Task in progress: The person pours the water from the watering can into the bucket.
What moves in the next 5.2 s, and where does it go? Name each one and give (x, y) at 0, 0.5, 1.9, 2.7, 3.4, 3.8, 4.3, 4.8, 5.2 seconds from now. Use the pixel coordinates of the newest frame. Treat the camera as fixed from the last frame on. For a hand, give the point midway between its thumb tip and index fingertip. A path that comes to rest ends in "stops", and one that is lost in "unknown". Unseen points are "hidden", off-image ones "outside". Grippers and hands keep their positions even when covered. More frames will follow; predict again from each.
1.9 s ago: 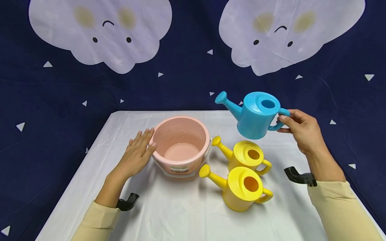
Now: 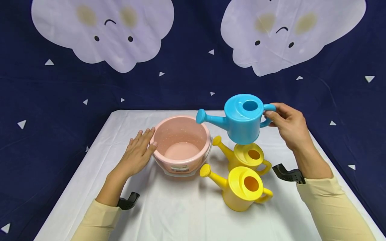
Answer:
blue watering can: (244, 119) (242, 118) (236, 117) (233, 115) stops
right hand: (266, 110) (264, 108) (255, 103) (251, 99) (248, 96) (246, 96) (244, 96) stops

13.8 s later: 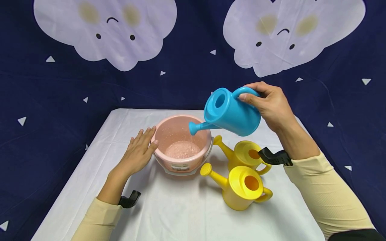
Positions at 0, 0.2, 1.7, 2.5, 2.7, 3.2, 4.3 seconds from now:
right hand: (241, 92) (239, 93) (238, 92) (237, 93) (237, 93) (234, 93) (230, 93)

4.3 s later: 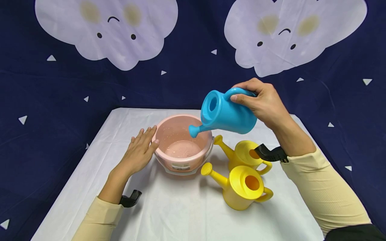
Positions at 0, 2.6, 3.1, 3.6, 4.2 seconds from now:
blue watering can: (229, 112) (222, 115) stops
right hand: (231, 93) (222, 95) (222, 96) stops

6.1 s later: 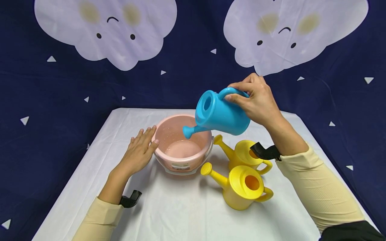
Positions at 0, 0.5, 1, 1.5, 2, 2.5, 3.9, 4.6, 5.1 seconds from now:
blue watering can: (223, 113) (223, 113) (223, 113) (224, 113) (225, 112) (226, 112) (231, 110) (233, 109) (235, 108)
right hand: (227, 91) (228, 91) (230, 92) (233, 92) (235, 91) (238, 91) (248, 92) (254, 93) (258, 94)

